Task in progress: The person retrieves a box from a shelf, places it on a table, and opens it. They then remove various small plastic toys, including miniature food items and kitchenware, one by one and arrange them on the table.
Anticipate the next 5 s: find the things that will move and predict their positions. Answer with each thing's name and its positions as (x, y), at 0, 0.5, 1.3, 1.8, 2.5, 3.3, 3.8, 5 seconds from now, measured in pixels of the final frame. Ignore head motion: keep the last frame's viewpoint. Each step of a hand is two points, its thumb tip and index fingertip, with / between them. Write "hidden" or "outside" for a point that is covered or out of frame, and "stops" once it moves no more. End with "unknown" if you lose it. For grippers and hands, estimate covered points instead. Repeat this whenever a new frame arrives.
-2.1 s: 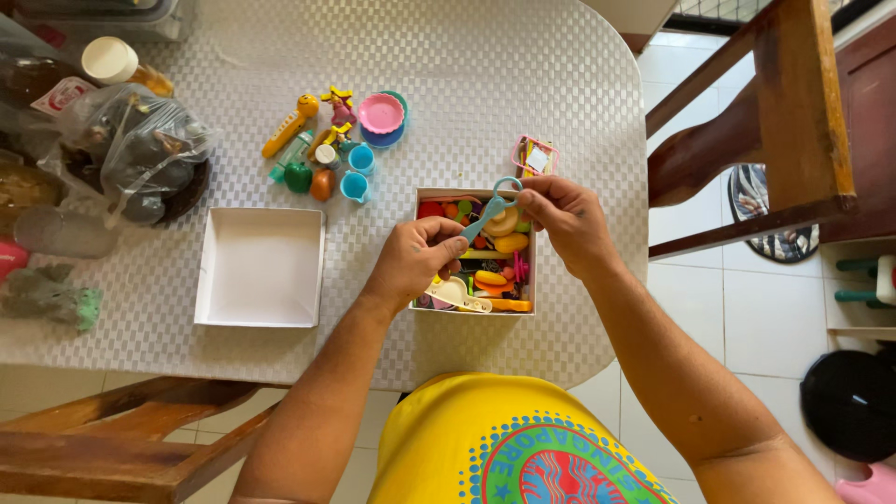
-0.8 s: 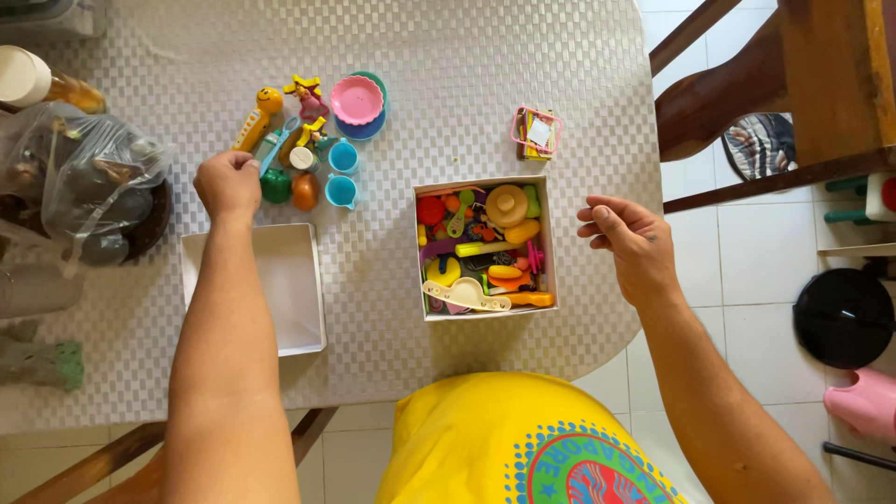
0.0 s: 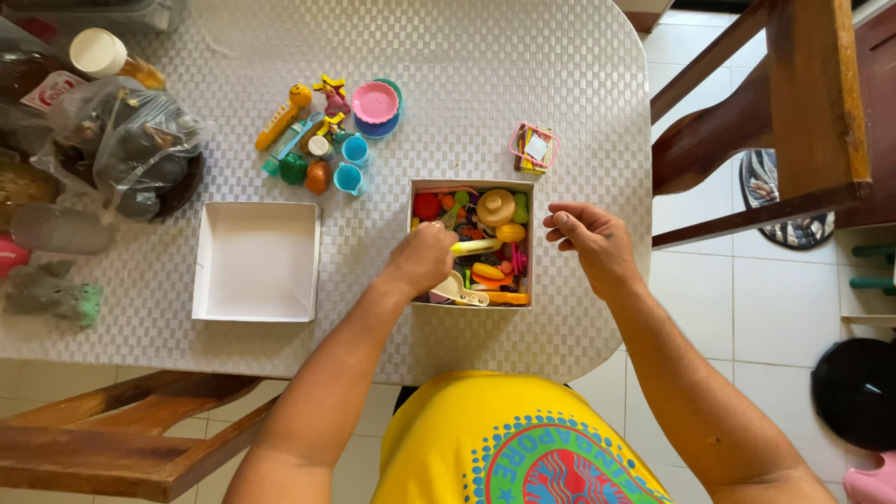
yellow highlighter: (473, 246) (416, 213) (370, 181) (235, 150) (245, 157) stops
small black rectangular piece: (465, 256) (465, 256) (465, 256) (465, 256) (473, 247) (483, 237) (484, 225) (264, 186)
left hand: (446, 253)/(451, 248) (404, 245)/(407, 232) (358, 213)/(359, 208) (240, 173)/(230, 174) (458, 246)/(459, 246) (460, 237)/(470, 232) (463, 235)/(465, 229) (242, 180)/(241, 173)
right hand: (562, 216)/(551, 209) (551, 195)/(539, 193) (563, 202)/(552, 197) (583, 205)/(575, 201) (547, 207)/(537, 203) (513, 228)/(500, 221) (515, 230)/(503, 223) (540, 226)/(530, 216)

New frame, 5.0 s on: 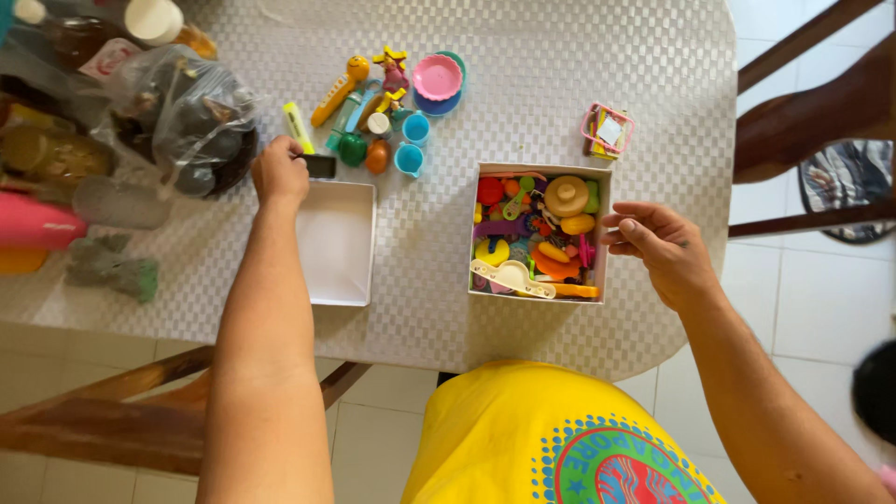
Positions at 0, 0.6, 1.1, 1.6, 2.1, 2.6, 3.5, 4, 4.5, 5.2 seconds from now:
green toy measuring spoon: (518, 197) (518, 197) (531, 189) (529, 199) (585, 216) (674, 231) (558, 230) (607, 207) (684, 238) (653, 206)
orange toy fork: (507, 174) (507, 174) hidden hidden hidden hidden (544, 240) (583, 219) (648, 247) (621, 215)
left hand: (296, 159)/(296, 151) (458, 162)/(453, 164) (514, 204)/(514, 202) (510, 207)/(515, 199) (551, 206)/(566, 213) (544, 185)/(541, 185) (538, 220)/(534, 221) (520, 227)/(521, 218) (532, 192)/(538, 188) (525, 184)/(528, 188)
right hand: (627, 222)/(614, 209) (618, 211)/(608, 198) (649, 222)/(633, 209) (633, 215)/(617, 206) (592, 226)/(587, 211) (685, 236)/(677, 230) (553, 250)/(541, 242) (596, 223)/(585, 211) (671, 250)/(664, 244) (639, 218)/(629, 210)

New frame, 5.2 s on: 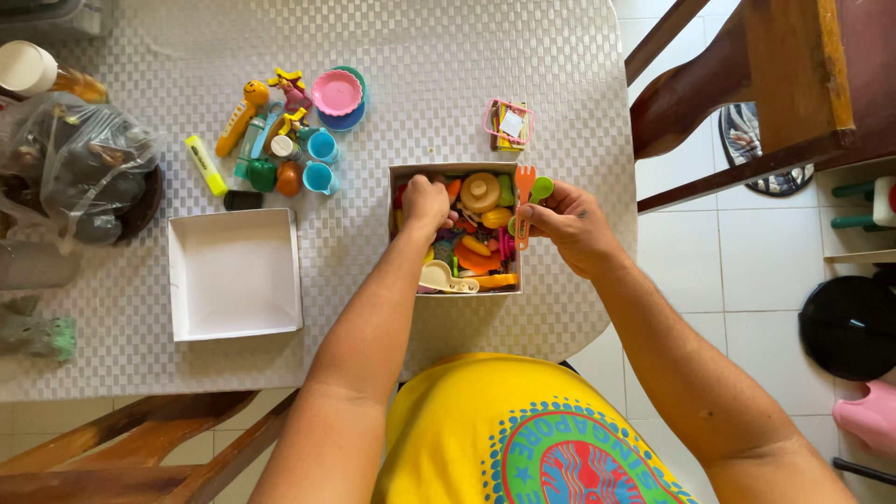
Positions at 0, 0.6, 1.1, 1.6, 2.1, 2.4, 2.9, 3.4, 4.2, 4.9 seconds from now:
green toy measuring spoon: (538, 193) (554, 197) (557, 198) (523, 188) (505, 168) (511, 164) (560, 179) (541, 178) (537, 176) (506, 167)
orange toy fork: (522, 204) (538, 209) (542, 210) (506, 213) (493, 194) (502, 187) (551, 202) (534, 203) (532, 200) (501, 193)
green toy knife: hidden hidden hidden (498, 199) (482, 186) (489, 183) (537, 198) (520, 197) (518, 196) (487, 190)
green figurine with white disc: hidden hidden hidden hidden hidden hidden hidden (449, 236) (452, 244) (419, 204)
left hand: (435, 186)/(441, 189) (467, 171)/(468, 178) (479, 162)/(476, 173) (474, 229)/(481, 216) (458, 224)/(467, 205) (467, 226)/(482, 208) (460, 253)/(458, 236) (433, 226)/(435, 220) (429, 233)/(432, 226) (428, 202)/(424, 163)
right hand: (525, 207)/(518, 200) (539, 209)/(534, 204) (545, 211)/(538, 205) (513, 200)/(499, 194) (500, 191)/(483, 177) (497, 186)/(487, 174) (544, 200)/(536, 187) (526, 201)/(516, 186) (524, 199)/(515, 186) (493, 194)/(482, 178)

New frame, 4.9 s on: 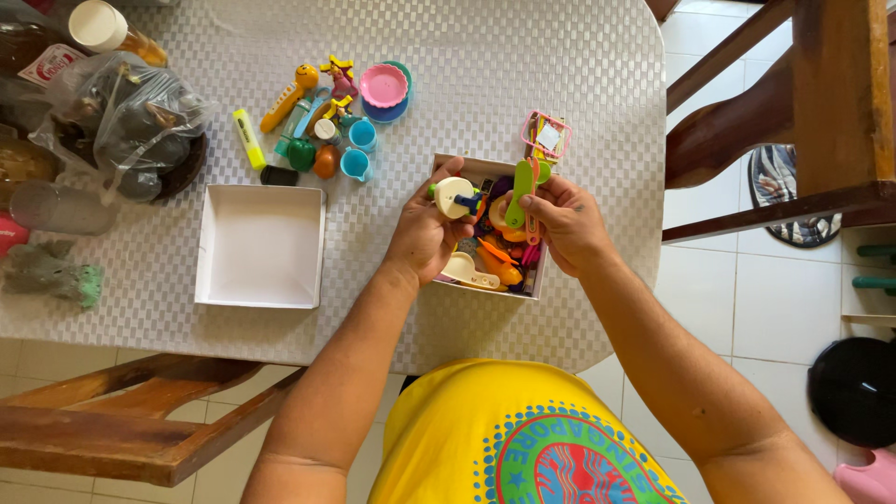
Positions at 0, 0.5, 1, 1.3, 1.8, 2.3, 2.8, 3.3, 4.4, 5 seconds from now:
light blue toy utensil with ring end: (311, 115) (311, 115) (311, 115) (311, 115) (311, 115) (311, 115) (311, 115) (311, 115) (345, 51) (424, 96)
green toy measuring spoon: (542, 174) (552, 172) (492, 153) (503, 146) (481, 130) (467, 134) (393, 164) (312, 122) hidden hidden
orange toy fork: (533, 199) (543, 197) (489, 179) (498, 171) (474, 152) (460, 158) (398, 193) (335, 150) hidden hidden
green toy knife: (519, 193) (529, 193) (474, 176) (485, 169) (461, 151) (450, 156) (382, 187) (318, 141) hidden hidden
green figurine with white disc: (454, 197) (423, 182) (405, 168) (382, 120) (349, 27) (354, 51) stops
left hand: (461, 197)/(462, 159) (446, 189)/(439, 172) (425, 178)/(399, 175) (402, 128)/(384, 102) (349, 21)/(340, 10) (359, 8)/outside (383, 170)/(393, 139) (322, 123)/(316, 112) (351, 80)/(340, 63) (436, 112)/(423, 99)
right hand: (525, 198)/(516, 181) (535, 198)/(526, 182) (480, 177)/(474, 166) (489, 172)/(482, 159) (463, 148)/(458, 133) (449, 153)/(446, 138) (386, 188)/(405, 148) (391, 170)/(401, 152) (479, 162)/(471, 153) (587, 182)/(580, 172)

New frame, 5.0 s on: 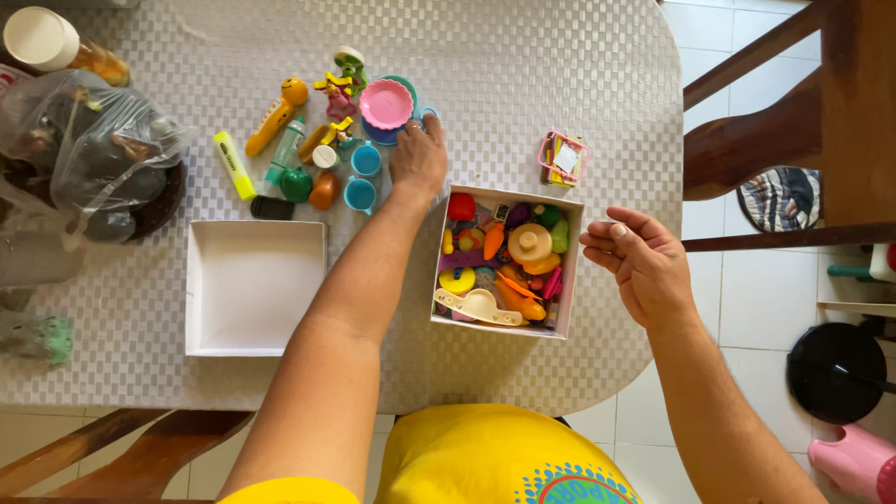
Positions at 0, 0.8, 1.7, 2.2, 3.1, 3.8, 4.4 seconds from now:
green figurine with white disc: (351, 67) (351, 67) (351, 67) (356, 70) hidden (347, 45) (347, 45)
pink figurine with yellow propeller: (337, 98) hidden (313, 63) (301, 48) stops
teal figurine with yellow propeller: (340, 136) (340, 136) (340, 136) (340, 136) (340, 136) (342, 105) (344, 79)
left hand: (442, 134)/(427, 119) (348, 93)/(349, 71) (304, 48)/(301, 36) (349, 65)/(362, 56) (346, 29)/(352, 29) (335, 112)/(331, 107) (332, 77)/(330, 55)
right hand: (622, 226)/(612, 213) (619, 238)/(609, 225) (612, 225)/(604, 213) (564, 191)/(555, 179) (413, 27)/(409, 23) (422, 35)/(419, 31) (472, 57)/(468, 52)

